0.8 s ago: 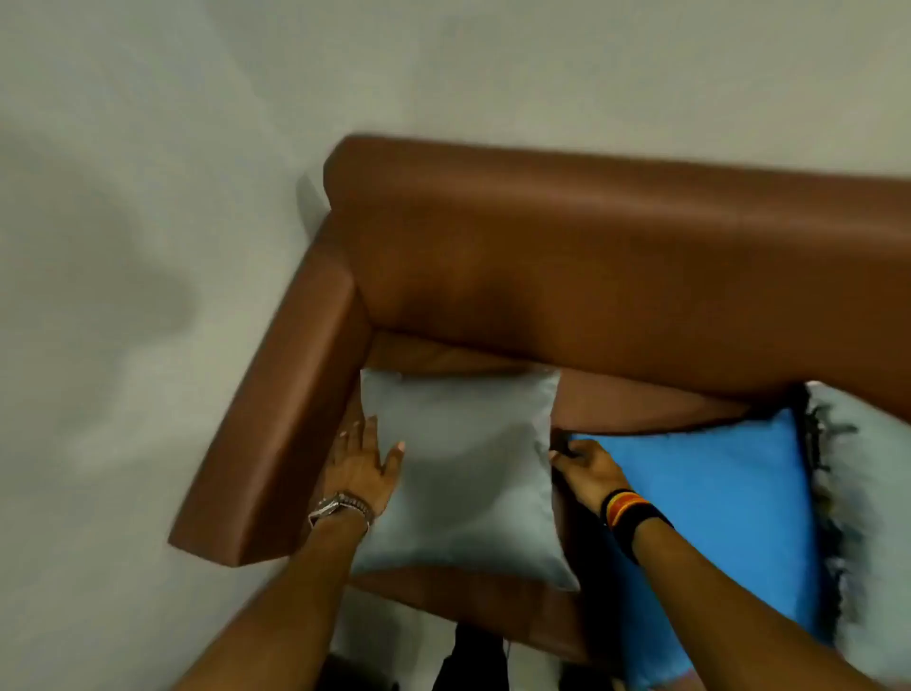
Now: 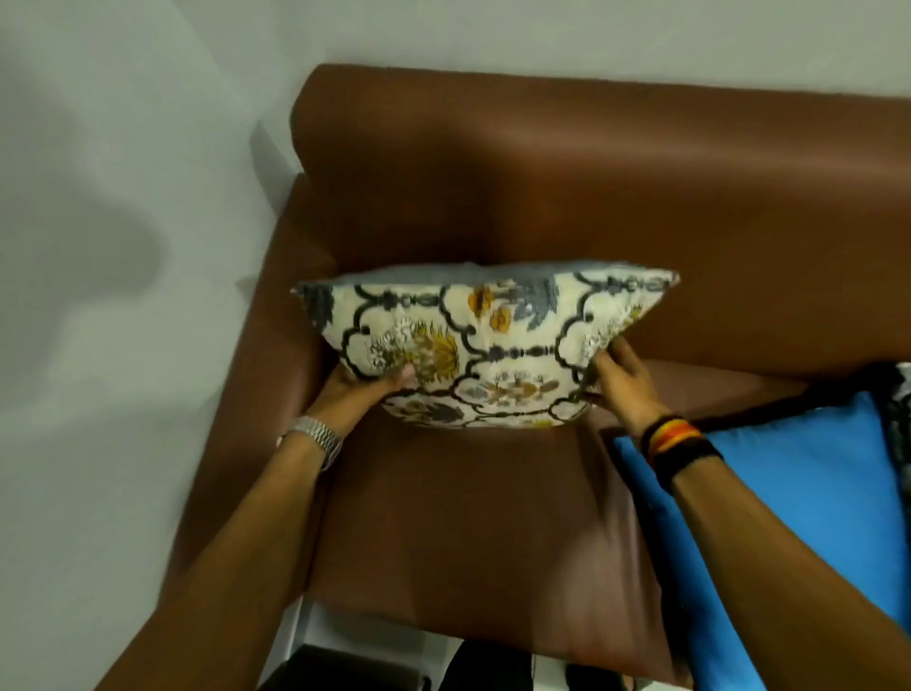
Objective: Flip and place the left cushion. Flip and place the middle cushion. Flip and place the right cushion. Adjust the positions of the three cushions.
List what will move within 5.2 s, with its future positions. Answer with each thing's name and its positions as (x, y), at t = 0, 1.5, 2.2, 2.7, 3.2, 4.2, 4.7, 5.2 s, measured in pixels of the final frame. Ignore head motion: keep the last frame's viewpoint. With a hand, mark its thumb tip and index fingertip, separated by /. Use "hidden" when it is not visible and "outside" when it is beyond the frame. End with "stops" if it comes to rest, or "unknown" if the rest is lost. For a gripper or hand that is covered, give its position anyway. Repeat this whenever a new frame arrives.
cream floral cushion with grey back: (481, 342) (413, 343) stops
blue fan-patterned cushion: (790, 527) (885, 474) (850, 389) outside outside outside outside (863, 405)
cream floral cushion with grey back: (902, 427) (902, 427) (902, 427) outside outside outside outside outside
left hand: (422, 376)/(391, 343) (730, 527)/(678, 483) (734, 396)/(645, 380) outside (910, 458)/outside outside outside (768, 398)/(647, 394)
right hand: (589, 354)/(597, 340) outside outside outside outside outside outside outside

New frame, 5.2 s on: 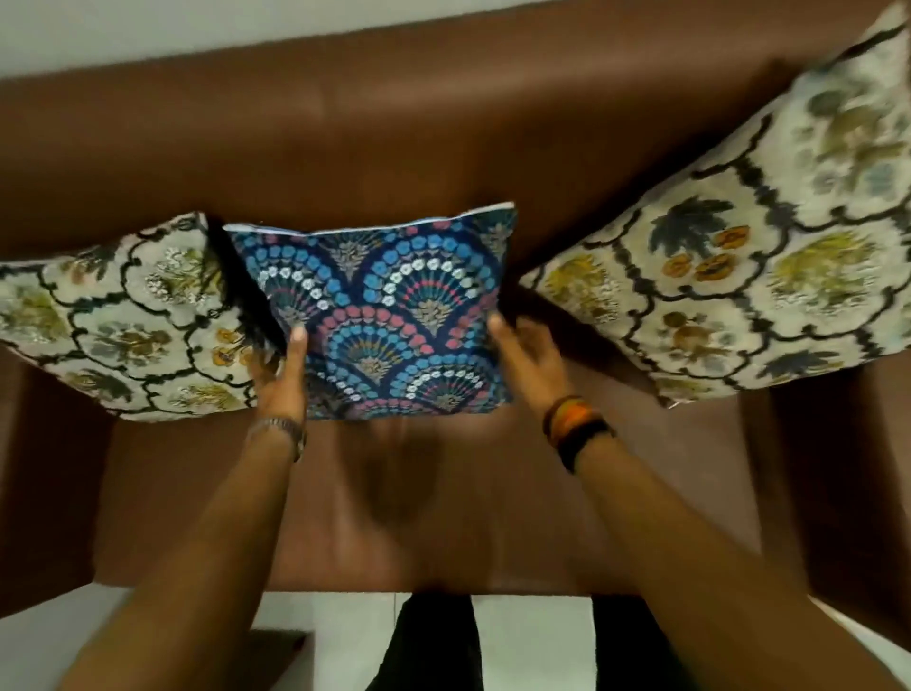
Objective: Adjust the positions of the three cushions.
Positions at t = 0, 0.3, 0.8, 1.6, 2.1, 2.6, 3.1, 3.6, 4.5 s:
cream floral cushion with grey back: (139, 325) (139, 325) (139, 325) (139, 325) (207, 317) (189, 303) (193, 292) (189, 301) (189, 301)
blue fan-patterned cushion: (387, 316) (356, 312) (384, 284) (414, 261) (427, 268) stops
cream floral cushion with grey back: (754, 264) (754, 264) (754, 264) (754, 264) (754, 264) (754, 264) (754, 264) (754, 264) (783, 248)
left hand: (308, 326)/(279, 342) (293, 289)/(301, 316) (325, 309)/(376, 329) (280, 313)/(322, 330) (33, 324)/(61, 334) (16, 337)/(114, 347) (44, 339)/(131, 346) (142, 403)/(199, 411) (509, 368)/(503, 373)
right hand: (487, 317)/(510, 318) (393, 222)/(483, 262) (339, 200)/(413, 184) (441, 271)/(501, 231) (81, 267)/(214, 267) outside/(94, 224) (3, 277)/(91, 205) (189, 332)/(248, 272) (734, 268)/(798, 231)

